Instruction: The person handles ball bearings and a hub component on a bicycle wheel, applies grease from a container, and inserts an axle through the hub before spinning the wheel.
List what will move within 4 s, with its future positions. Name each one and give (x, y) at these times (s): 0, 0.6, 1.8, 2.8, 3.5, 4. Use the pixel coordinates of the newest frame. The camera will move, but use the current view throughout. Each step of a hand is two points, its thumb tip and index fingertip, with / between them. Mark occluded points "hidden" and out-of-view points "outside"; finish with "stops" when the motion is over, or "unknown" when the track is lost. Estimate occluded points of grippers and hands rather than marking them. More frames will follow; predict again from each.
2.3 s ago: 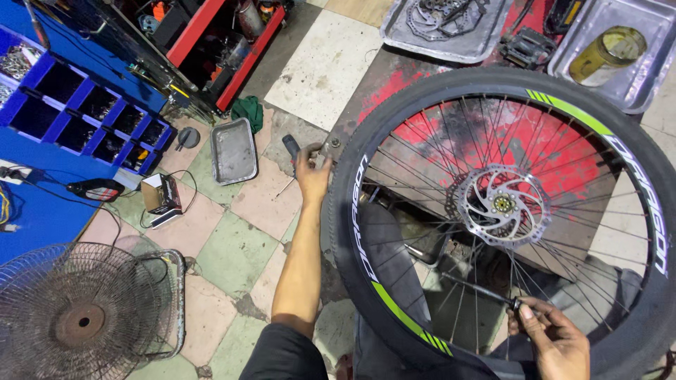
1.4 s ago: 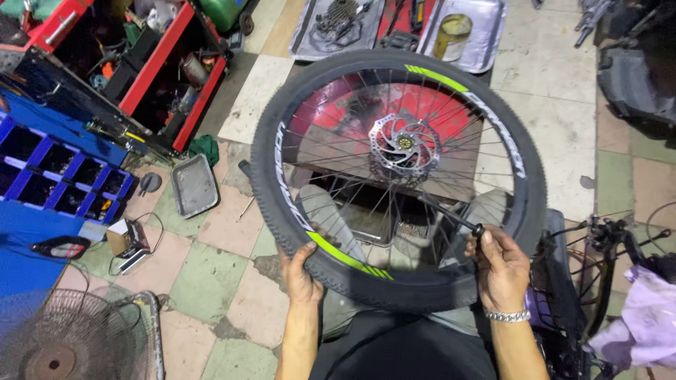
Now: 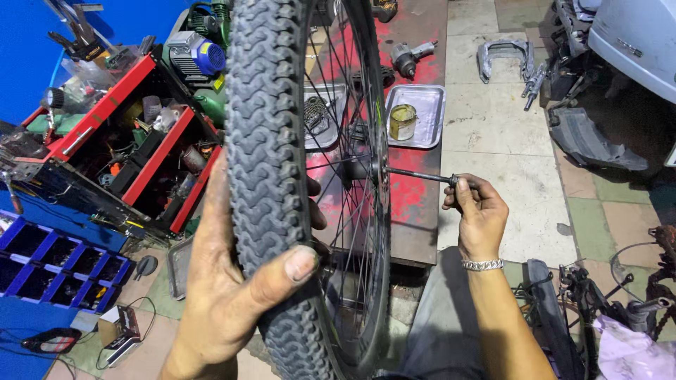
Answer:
bicycle wheel with knobby tire and disc rotor: (312, 174) (396, 168) (457, 168) (442, 210) (446, 210) (449, 213)
black steel axle rod: (420, 175) hidden (354, 136) (364, 160) (365, 161) (369, 164)
left hand: (312, 256)/(252, 139) (323, 172)/(330, 116) (336, 129)/(342, 130) (355, 157)/(357, 168) stops
right hand: (461, 183)/(457, 179) (441, 151)/(435, 150) (417, 134)/(417, 134) (415, 133)/(416, 137) (425, 151)/(423, 156) (424, 156)/(422, 162)

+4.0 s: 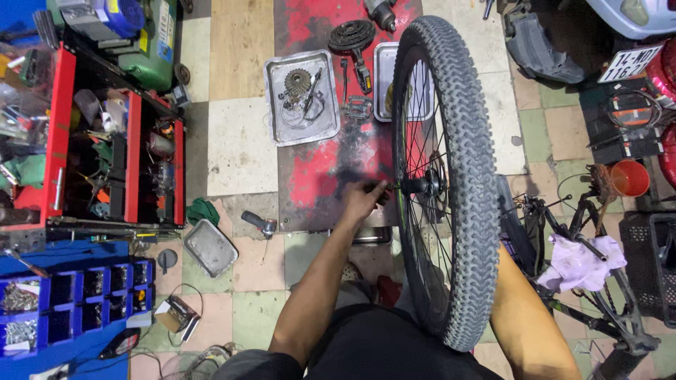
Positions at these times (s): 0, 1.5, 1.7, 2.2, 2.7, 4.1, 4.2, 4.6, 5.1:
bicycle wheel with knobby tire and disc rotor: (446, 185) (429, 182) stops
right hand: (439, 173)/(434, 173) (451, 186)/(441, 175) (448, 184)/(444, 180) (451, 184)/(451, 187) (453, 180)/(453, 190) stops

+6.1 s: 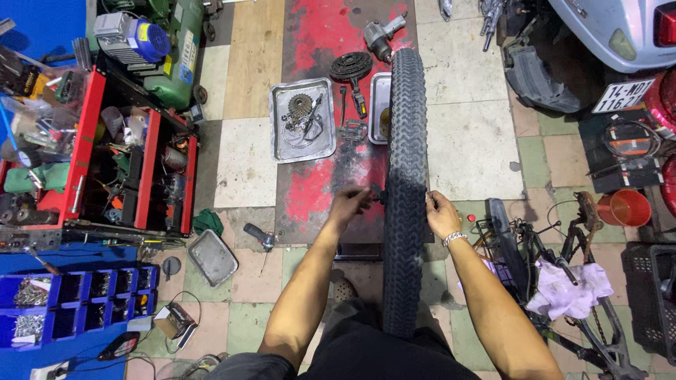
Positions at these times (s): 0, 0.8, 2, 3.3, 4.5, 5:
bicycle wheel with knobby tire and disc rotor: (405, 194) (406, 196) (417, 199) (380, 187) (380, 156) (376, 154)
left hand: (367, 191)/(369, 194) (372, 201)/(377, 194) (374, 192)/(373, 197) (360, 187)/(366, 180) (367, 183)/(372, 176) (369, 178)/(375, 174)
right hand: (426, 196)/(428, 198) (426, 194)/(427, 199) (428, 188)/(425, 177) (416, 169)/(415, 176) (415, 170)/(415, 180) (412, 171)/(411, 180)

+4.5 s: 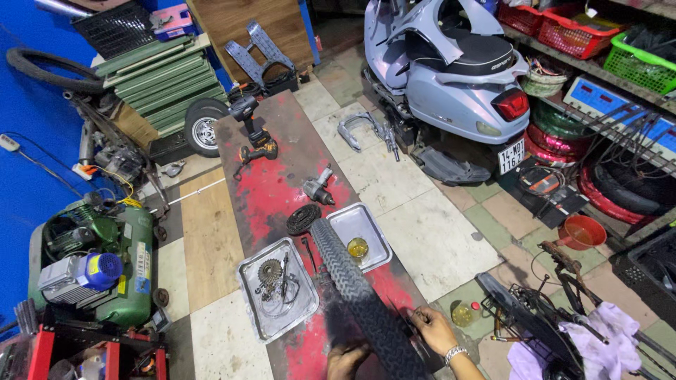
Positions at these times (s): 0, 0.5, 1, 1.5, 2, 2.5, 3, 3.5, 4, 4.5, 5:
bicycle wheel with knobby tire and disc rotor: (370, 311) (365, 311) (369, 319) (397, 344) (399, 340) (401, 340) (402, 341) (401, 340) (401, 339) (403, 337) (410, 340)
left hand: (371, 350)/(371, 337) (371, 342)/(373, 333) (369, 351)/(373, 342) (369, 352)/(372, 349) (367, 350)/(375, 352) (362, 345)/(373, 347) (357, 340)/(368, 346) (352, 339)/(365, 342) (353, 351)/(367, 358) (353, 347)/(365, 351) (369, 358)/(361, 340)
right hand: (409, 313)/(414, 321) (407, 315)/(410, 323) (410, 316)/(414, 329) (410, 319)/(416, 328) (410, 319)/(416, 330) (410, 320)/(417, 330) (410, 321)/(419, 332) (410, 321)/(418, 331) (411, 320)/(419, 332) (414, 321)/(421, 330) (419, 323)/(421, 330)

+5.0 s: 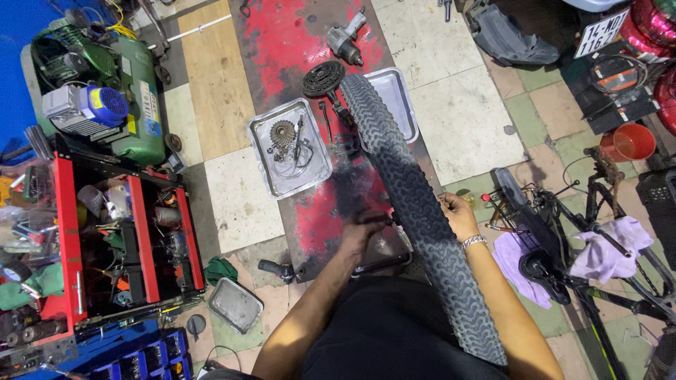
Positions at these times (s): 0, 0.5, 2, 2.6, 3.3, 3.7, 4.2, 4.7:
left hand: (379, 224)/(373, 208) (374, 217)/(379, 213) (367, 212)/(380, 214) (362, 210)/(373, 207) (361, 209)/(368, 206) (364, 209)/(370, 207) (359, 204)/(365, 202) (365, 208)/(372, 206)

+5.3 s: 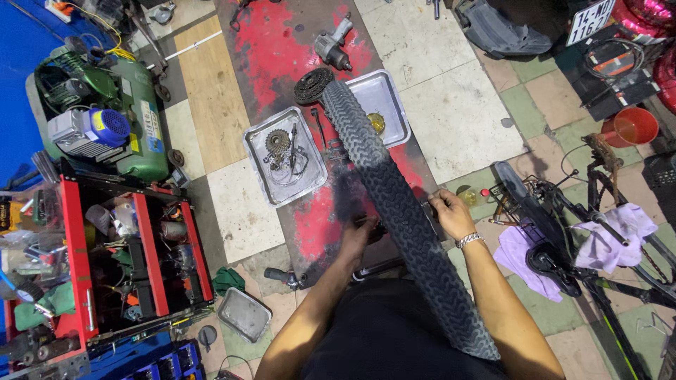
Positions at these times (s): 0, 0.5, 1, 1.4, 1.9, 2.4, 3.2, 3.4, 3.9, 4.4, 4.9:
bicycle wheel with knobby tire and disc rotor: (405, 216) (404, 217) (405, 217) (407, 218) (411, 211) (410, 216) (475, 203) (478, 201) (479, 203) (483, 200) (479, 209)
black steel axle rod: (425, 203) (424, 202) (409, 210) (398, 216) (384, 223) (383, 226) (413, 233) (411, 229) (407, 232) (412, 223) (410, 199)
left hand: (372, 218)/(368, 214) (369, 219)/(359, 208) (376, 228)/(361, 205) (356, 216)/(347, 196) (216, 372)/(186, 278) outside/(166, 278) (351, 150)/(348, 134) (356, 155)/(356, 124) (354, 154)/(362, 132) (353, 159)/(359, 145) (371, 188)/(375, 181)
right hand: (432, 198)/(432, 203) (428, 197)/(432, 203) (429, 197)/(434, 205) (429, 196)/(437, 208) (430, 193)/(437, 205) (430, 196)/(438, 209) (464, 215)/(460, 224) (464, 222)/(461, 226) (461, 221)/(457, 228) (465, 219)/(463, 219) (461, 209)/(459, 218)

